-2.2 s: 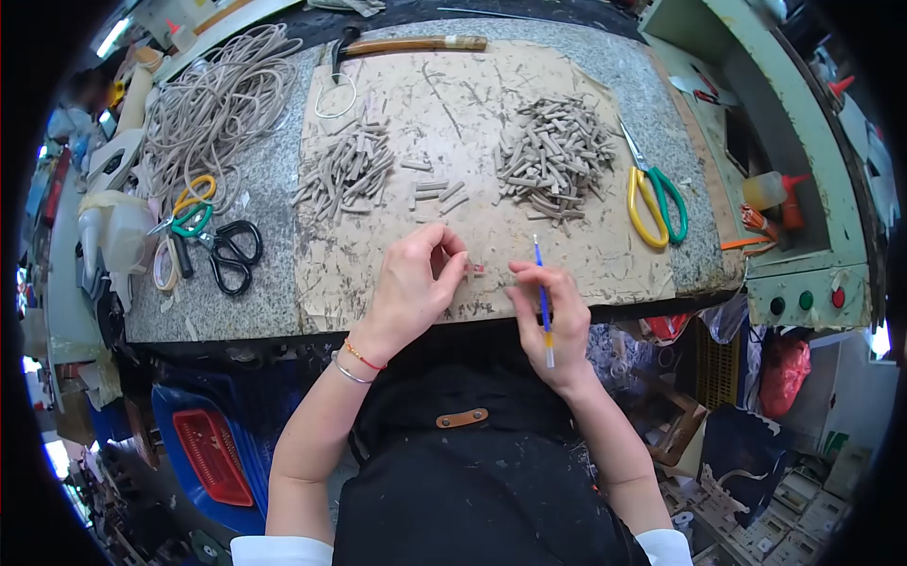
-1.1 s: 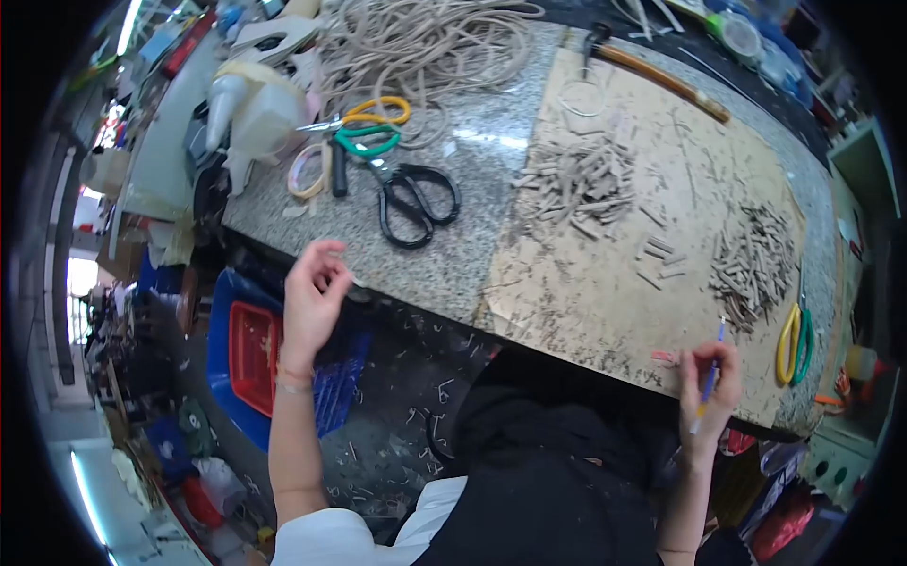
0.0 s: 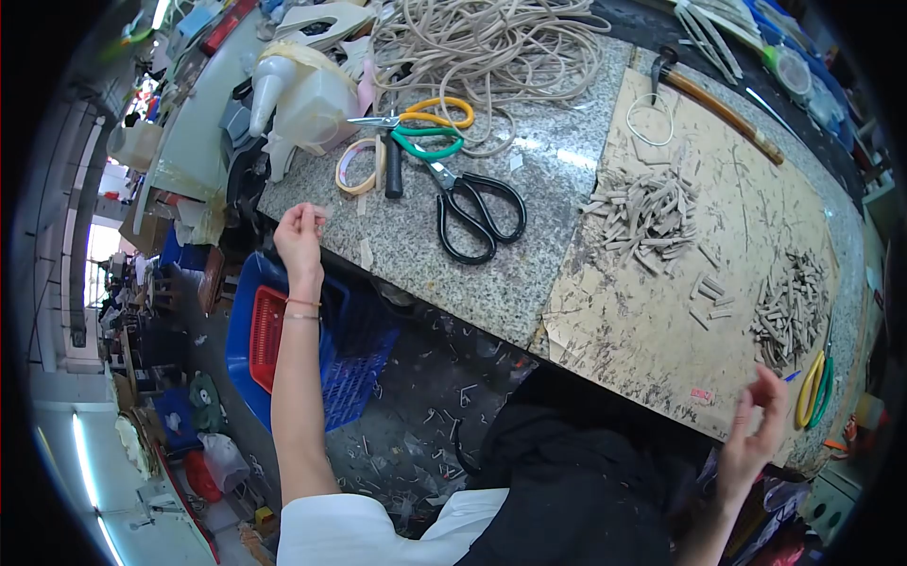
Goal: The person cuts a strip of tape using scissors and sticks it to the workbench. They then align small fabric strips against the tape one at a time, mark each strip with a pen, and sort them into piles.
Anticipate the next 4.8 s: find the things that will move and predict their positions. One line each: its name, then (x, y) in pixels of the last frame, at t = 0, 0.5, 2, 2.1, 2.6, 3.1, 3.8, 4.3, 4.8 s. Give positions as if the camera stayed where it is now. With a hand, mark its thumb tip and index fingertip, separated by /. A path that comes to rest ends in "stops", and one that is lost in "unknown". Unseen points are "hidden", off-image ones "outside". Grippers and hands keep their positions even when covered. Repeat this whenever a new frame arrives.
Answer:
scissors with long yellow and green handles: (818, 378) (818, 378) (818, 378) (819, 379) (784, 447) (536, 418) (533, 424) (540, 427) (561, 429)
strip of masking tape: (322, 215) (598, 387) (670, 368) (656, 362) (525, 327) (447, 358) (366, 257) (363, 253) (395, 286)
left hand: (309, 206)/(313, 203) (570, 411)/(598, 413) (659, 385)/(679, 363) (646, 379)/(670, 354) (519, 349)/(544, 311) (436, 384)/(465, 350) (359, 257)/(364, 246) (357, 249)/(356, 234) (394, 263)/(387, 230)
right hand: (744, 395)/(758, 367) (615, 365)/(595, 365) (808, 410)/(828, 400) (809, 413)/(830, 397) (759, 460)/(772, 429) (522, 465)/(570, 430) (519, 470)/(560, 442) (520, 473)/(557, 444) (535, 473)/(565, 446)

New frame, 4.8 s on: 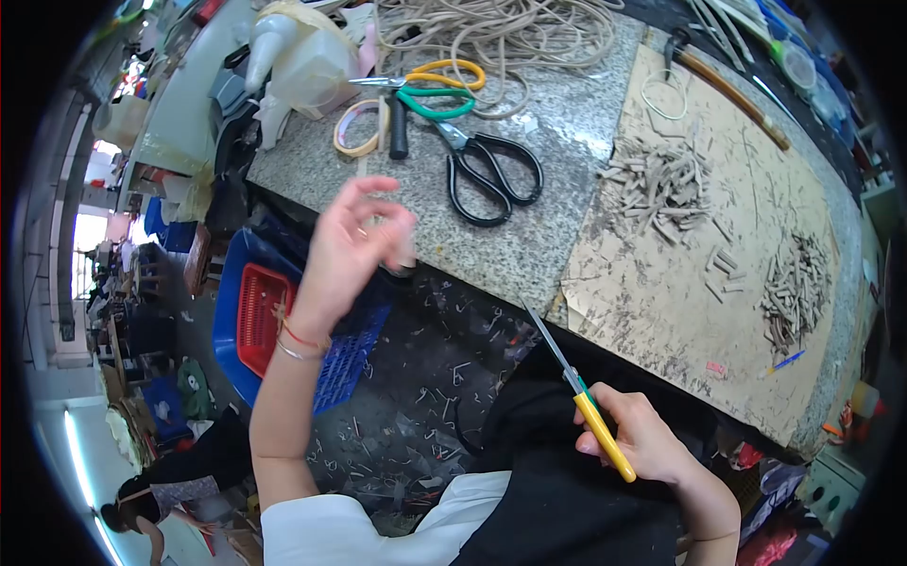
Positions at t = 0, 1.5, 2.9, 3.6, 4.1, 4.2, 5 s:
scissors with long yellow and green handles: (587, 402) (609, 395) (595, 385) (602, 387) (644, 428) (648, 432) (807, 409)
strip of masking tape: (404, 248) (605, 307) (578, 291) (592, 294) (643, 348) (658, 353) (716, 373)
left hand: (404, 222)/(395, 187) (600, 288)/(559, 213) (577, 282)/(540, 203) (370, 219)/(352, 194) (645, 332)/(646, 325) (660, 336)/(657, 331) (723, 360)/(720, 355)
right hand: (560, 451)/(585, 421) (574, 431)/(606, 395) (563, 426)/(602, 390) (565, 429)/(601, 401) (618, 476)/(652, 431) (623, 478)/(657, 435) (797, 420)/(816, 412)

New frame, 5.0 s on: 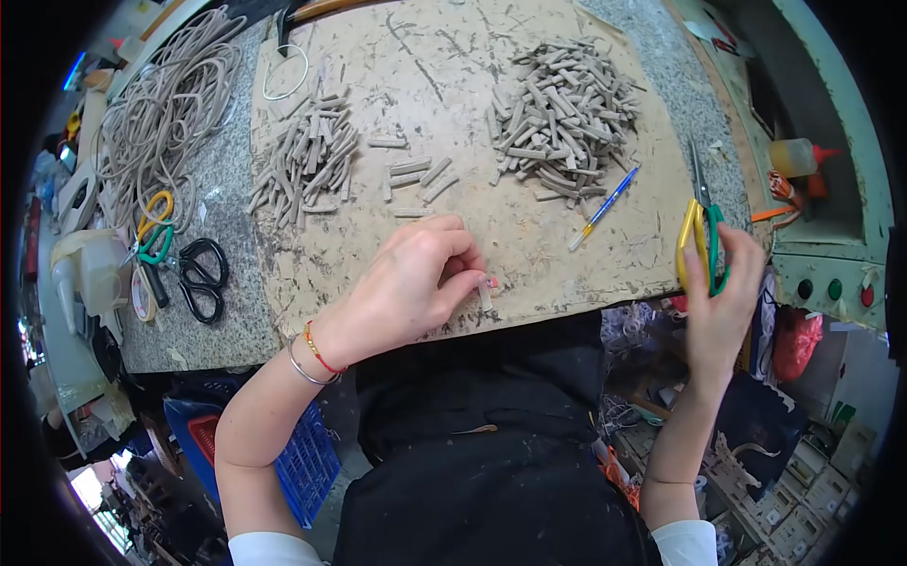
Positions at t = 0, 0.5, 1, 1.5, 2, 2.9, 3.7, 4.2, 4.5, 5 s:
blue pen: (605, 207) (605, 207) (605, 206) (646, 206) (695, 248) (530, 229) (606, 268) (567, 289) stops
small grey fabric strip: hidden hidden hidden hidden hidden (432, 207) (461, 249) (480, 279) stops
left hand: (476, 277)/(471, 273) (480, 278)/(469, 271) (428, 194)/(423, 188) (403, 176)/(399, 166) (314, 152)/(331, 123) (406, 216)/(412, 184) (455, 300)/(470, 274) (459, 286)/(461, 275) (455, 291)/(457, 280) (454, 284)/(456, 273)
right hand: (686, 256)/(712, 228) (490, 353)/(489, 296) (632, 241)/(617, 209) (644, 214)/(639, 200) (692, 240)/(667, 238) (513, 230)/(492, 197) (568, 252)/(556, 237) (505, 278)/(508, 271) stops

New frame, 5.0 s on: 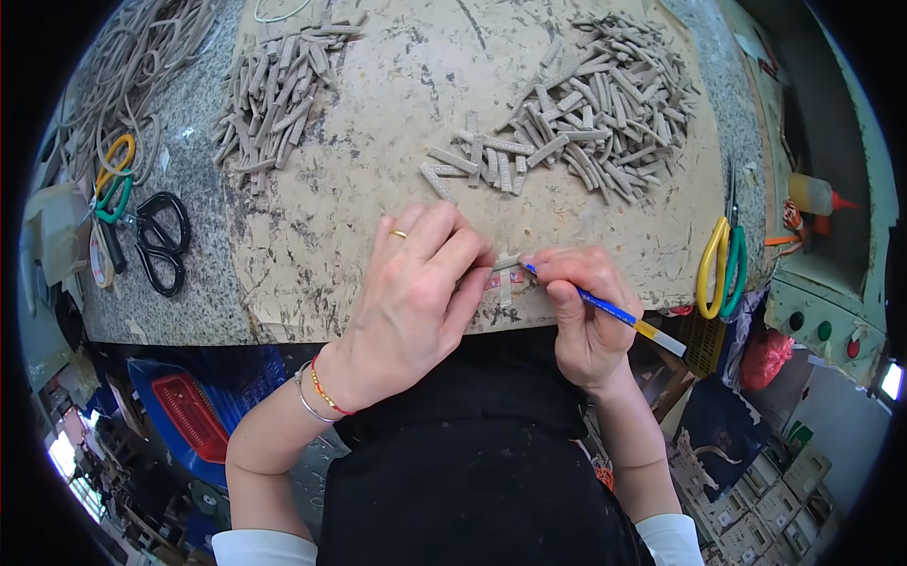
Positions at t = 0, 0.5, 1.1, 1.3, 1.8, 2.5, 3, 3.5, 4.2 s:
blue pen: (605, 307) (592, 317) (577, 329) (601, 320) (625, 309) (601, 314) (593, 324) (592, 320) (633, 292)
small grey fabric strip: (505, 263) (502, 270) (502, 270) (487, 280) (329, 162) stops
small grey fabric strip: (437, 183) (437, 183) (437, 183) (437, 183) (459, 206) (508, 270) (500, 271) (501, 271) (304, 186)
small grey fabric strip: (449, 170) (449, 170) (449, 170) (449, 170) (449, 170) (449, 170) (449, 170) (449, 170) (493, 276)
left hand: (472, 273)/(480, 263) (469, 280)/(476, 271) (470, 280)/(474, 274) (444, 284)/(450, 278) (431, 204)/(439, 194) (486, 280)/(494, 270) (470, 280)/(475, 274) (469, 283)/(467, 274) (462, 271)/(465, 263)
right hand: (537, 281)/(542, 271) (520, 289)/(532, 282) (505, 295)/(514, 289) (531, 299)/(539, 294) (571, 285)/(566, 279) (535, 288)/(542, 282) (520, 297)/(531, 290) (519, 300)/(526, 294) (578, 277)/(563, 269)

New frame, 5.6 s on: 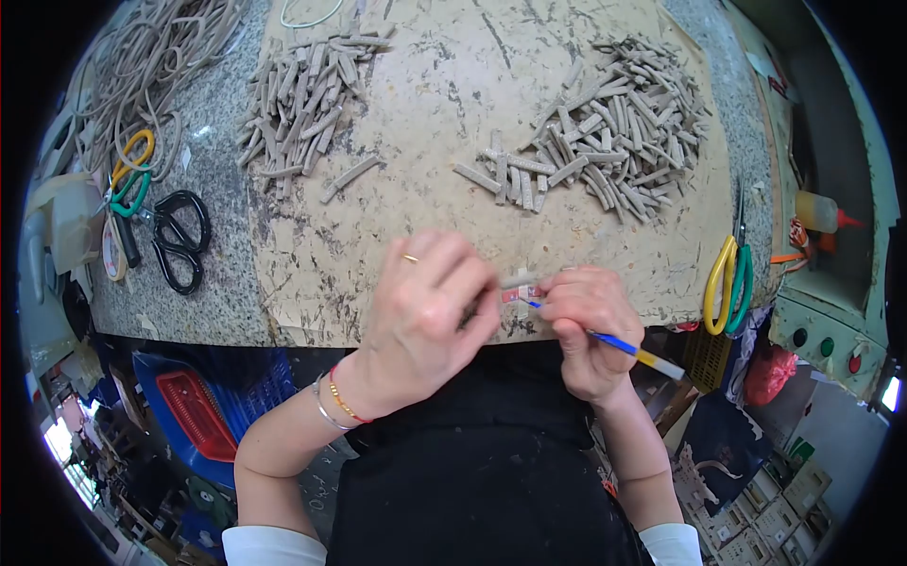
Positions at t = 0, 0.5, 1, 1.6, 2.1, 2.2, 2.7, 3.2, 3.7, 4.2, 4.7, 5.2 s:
blue pen: (607, 338) (635, 329) (608, 339) (588, 344) (604, 337) (607, 339) (629, 334) (601, 339) (590, 342) (616, 338) (633, 333) (601, 340)
small grey fabric strip: (516, 280) (392, 181) stops
small grey fabric strip: (476, 178) (507, 271) (526, 285) (520, 284) (472, 219) (461, 205) (410, 141) stops
small grey fabric strip: (502, 178) (502, 178) (502, 178) (502, 178) (502, 178) (506, 184) (534, 276) (519, 285) (519, 285) (476, 218) (432, 154) (432, 154)
small grey fabric strip: hidden hidden hidden hidden hidden hidden (500, 164) (500, 164) (500, 164) (505, 167) (530, 279) (519, 286)
left hand: (474, 283)/(481, 276) (487, 270)/(495, 261) (503, 292)/(506, 286) (495, 298)/(491, 289) (448, 179)/(474, 156) (485, 181)/(512, 163) (496, 308)/(515, 282) (488, 296)/(493, 288) (487, 295)/(493, 288) (489, 171)/(499, 154) (504, 282)/(507, 275) (489, 295)/(494, 289)
right hand: (531, 319)/(544, 310) (581, 310)/(578, 299) (544, 313)/(555, 299) (520, 318)/(535, 306) (536, 320)/(546, 310) (540, 319)/(550, 310) (574, 311)/(574, 294) (536, 308)/(546, 298) (519, 315)/(534, 309) (551, 316)/(556, 312) (577, 309)/(576, 294) (533, 312)/(546, 298)

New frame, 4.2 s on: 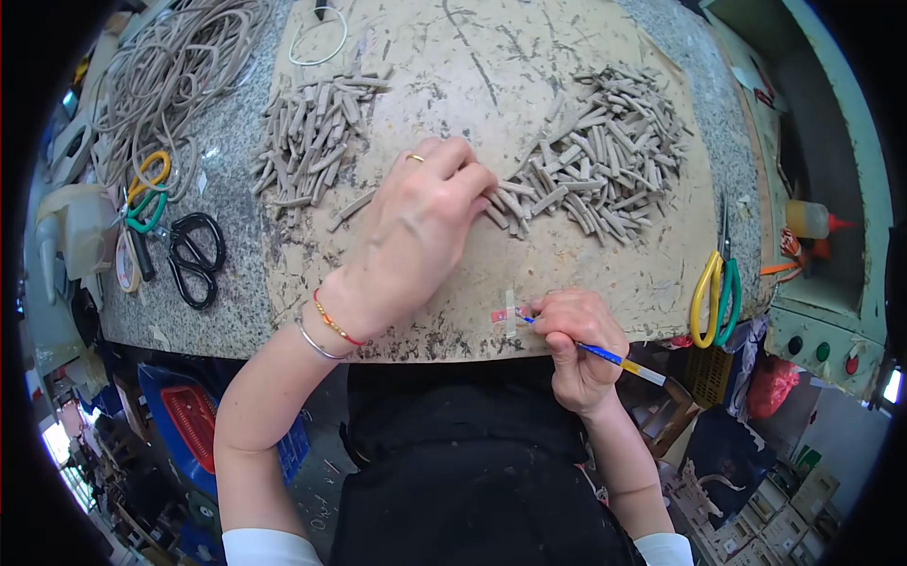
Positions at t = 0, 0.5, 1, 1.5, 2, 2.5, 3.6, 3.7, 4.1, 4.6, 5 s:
blue pen: (594, 351) (610, 346) (581, 353) (571, 358) (604, 347) (585, 351) (589, 350) (594, 348) (599, 346) (583, 350) (583, 354)
small grey fabric strip: (467, 246) (426, 187) stops
small grey fabric strip: (492, 198) (516, 300) (507, 306) (507, 306) (474, 246) (438, 185) stops
small grey fabric strip: (496, 216) (496, 216) (496, 216) (496, 216) (498, 246) (510, 306) hidden hidden (434, 213) stops
small grey fabric strip: hidden hidden hidden hidden hidden (506, 218) (514, 221) (512, 253) (515, 304) stops
left hand: (476, 203)/(485, 187) (492, 303)/(494, 296) (479, 314)/(483, 309) (479, 314)/(481, 308) (486, 248)/(485, 240) (493, 313)/(497, 305) (495, 228)/(497, 216) (493, 249)/(498, 235) (491, 313)/(493, 303) (489, 313)/(488, 305) (479, 316)/(480, 308)
right hand: (532, 332)/(538, 328) (556, 325)/(556, 312) (517, 329)/(530, 316) (506, 336)/(518, 324) (545, 329)/(551, 319) (529, 329)/(536, 320) (532, 332)/(536, 326) (540, 334)/(542, 325) (551, 328)/(549, 316) (523, 327)/(533, 318) (515, 332)/(527, 322)

